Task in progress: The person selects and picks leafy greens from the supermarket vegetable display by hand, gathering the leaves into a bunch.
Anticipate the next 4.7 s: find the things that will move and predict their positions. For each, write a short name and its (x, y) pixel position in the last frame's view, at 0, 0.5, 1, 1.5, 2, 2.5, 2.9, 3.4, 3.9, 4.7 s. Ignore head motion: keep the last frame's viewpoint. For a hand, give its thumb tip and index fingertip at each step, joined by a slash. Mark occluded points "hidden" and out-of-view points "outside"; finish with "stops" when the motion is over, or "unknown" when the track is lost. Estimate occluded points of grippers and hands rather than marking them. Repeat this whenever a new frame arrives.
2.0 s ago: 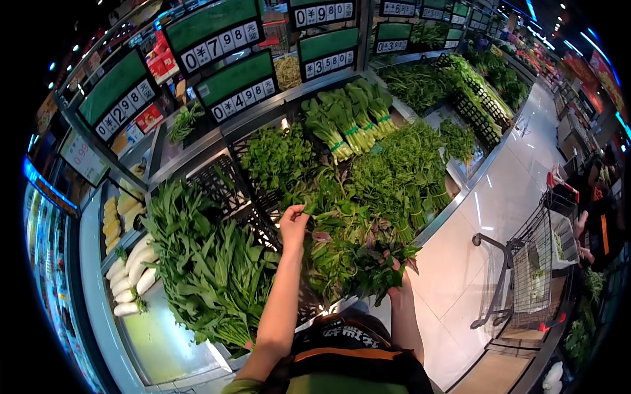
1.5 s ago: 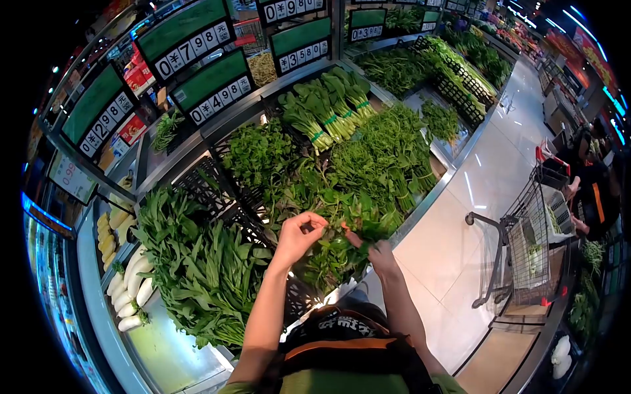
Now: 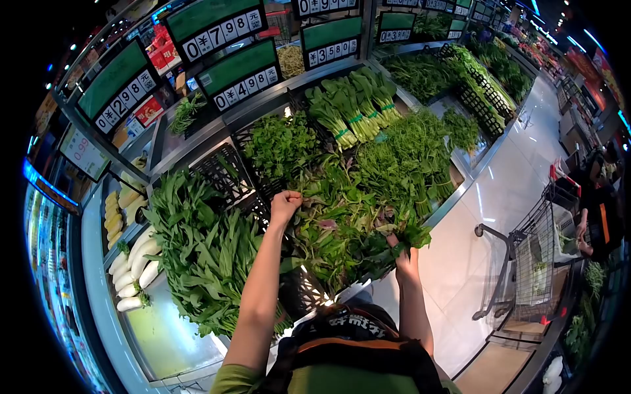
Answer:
bunch of green and purple leafy greens: (397, 244) (397, 233) (397, 237) (389, 239) (381, 240) (378, 238) (419, 227) (408, 243) (400, 242) (385, 220)
left hand: (299, 200)/(297, 194) (327, 216)/(327, 210) (337, 225)/(340, 220) (333, 234)/(336, 227) (333, 233)/(335, 227) (340, 243)/(340, 239) (307, 219)/(300, 215) (298, 185)/(292, 183) (284, 167)/(282, 164) (329, 193)/(327, 191)
right hand: (393, 238)/(395, 227) (386, 235)/(387, 225) (378, 244)/(379, 232) (375, 246)/(374, 240) (379, 251)/(381, 229) (384, 244)/(389, 225) (420, 216)/(423, 210) (414, 228)/(411, 228) (407, 229)/(407, 224) (366, 232)/(364, 219)

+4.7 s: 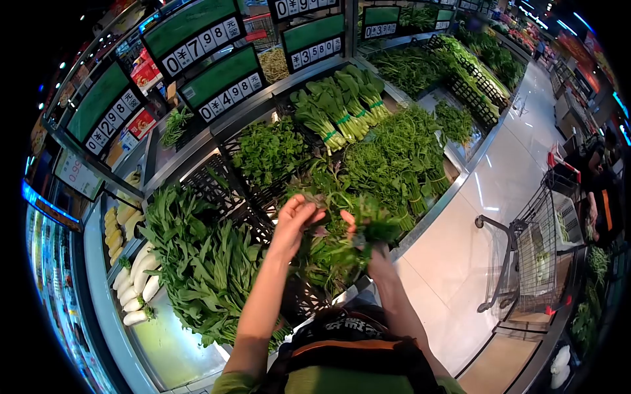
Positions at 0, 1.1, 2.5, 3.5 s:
bunch of green and purple leafy greens: (373, 227) (392, 244) (367, 222) (373, 223)
left hand: (313, 204)/(311, 201) (312, 205)/(308, 198) (311, 199)/(314, 199) (340, 219)/(346, 219)
right hand: (353, 240)/(351, 226) (387, 238)/(389, 224) (356, 231)/(352, 226) (363, 233)/(361, 224)

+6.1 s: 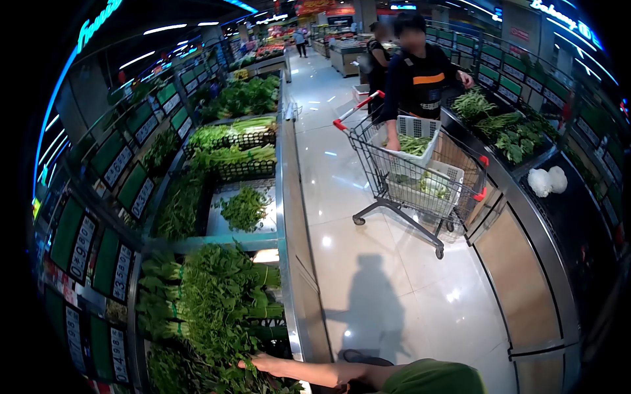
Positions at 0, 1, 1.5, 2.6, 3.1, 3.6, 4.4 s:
bunch of green and purple leafy greens: (240, 362) (242, 377) (240, 387) (248, 383) (239, 391) (257, 390) (257, 390)
left hand: outside/(211, 393) outside outside outside outside outside (205, 387)/(205, 388)
right hand: (238, 362)/(234, 358) (233, 373)/(240, 360) (230, 382)/(229, 376) (239, 381)/(237, 378) (229, 391)/(226, 388) (248, 381)/(244, 378) (250, 384)/(248, 377)

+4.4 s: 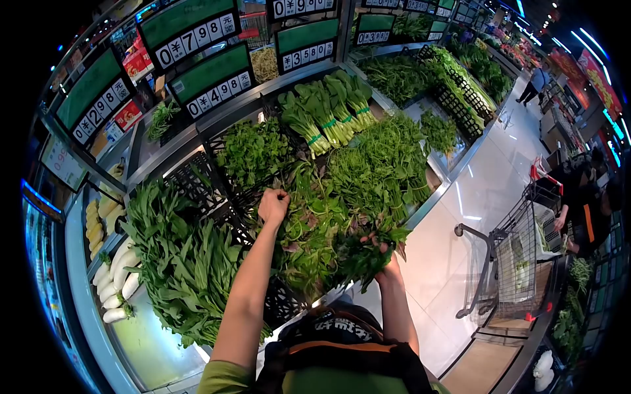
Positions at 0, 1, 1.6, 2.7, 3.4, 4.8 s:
bunch of green and purple leafy greens: (371, 252) (374, 254) (367, 238) (379, 251) (353, 251) (401, 236)
left hand: (288, 197)/(283, 197) (284, 210)/(283, 205) (315, 204)/(313, 203) (281, 208)/(280, 205) (336, 238)/(339, 231) (336, 215)/(335, 202)
right hand: (384, 244)/(371, 235) (386, 245)/(374, 234) (365, 230)/(358, 224) (382, 240)/(380, 230) (354, 242)/(350, 235) (411, 234)/(396, 224)

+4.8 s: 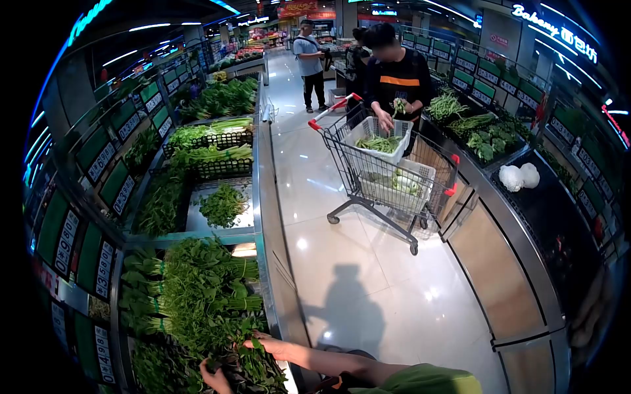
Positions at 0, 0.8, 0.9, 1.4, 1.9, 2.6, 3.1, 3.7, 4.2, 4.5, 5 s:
bunch of green and purple leafy greens: (246, 343) (236, 351) (236, 354) (232, 363) (225, 370) (206, 382) (207, 374) (234, 345) (251, 344) (225, 371) (242, 364)
left hand: (214, 367)/(204, 361) (170, 382)/(163, 373) (171, 383)/(165, 374) (183, 382)/(175, 377) (191, 390)/(184, 380) (208, 390)/(193, 381) (206, 380)/(188, 369) (163, 391)/(172, 384) outside/(178, 393) (174, 392)/(170, 383) (186, 364)/(173, 355)
right hand: (243, 341)/(240, 335) (233, 346)/(238, 337) (233, 348)/(238, 339) (226, 356)/(223, 356) (213, 367)/(211, 368) (222, 380)/(203, 377) (218, 372)/(223, 370) (224, 344)/(227, 340) (239, 334)/(237, 330) (216, 367)/(214, 367) (233, 359)/(229, 357)

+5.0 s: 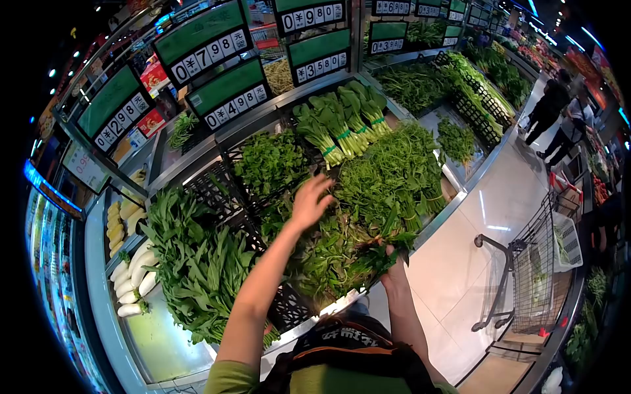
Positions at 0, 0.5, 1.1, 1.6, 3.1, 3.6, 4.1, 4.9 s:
bunch of green and purple leafy greens: (383, 255) (395, 262) (388, 254) (376, 238) (393, 227) (407, 247) (414, 249) (414, 257)
left hand: (333, 198)/(331, 181) (307, 226)/(305, 218) (312, 211)/(310, 205) (316, 215)/(313, 200) (317, 212)/(311, 211) (355, 268)/(368, 256) (299, 212)/(299, 202) (368, 228)/(363, 225)
right hand: (385, 245)/(380, 238) (399, 247)/(393, 245) (386, 246)/(378, 239) (381, 237)/(372, 228) (391, 218)/(390, 212) (411, 240)/(411, 232) (419, 239)/(417, 233) (425, 247)/(416, 241)

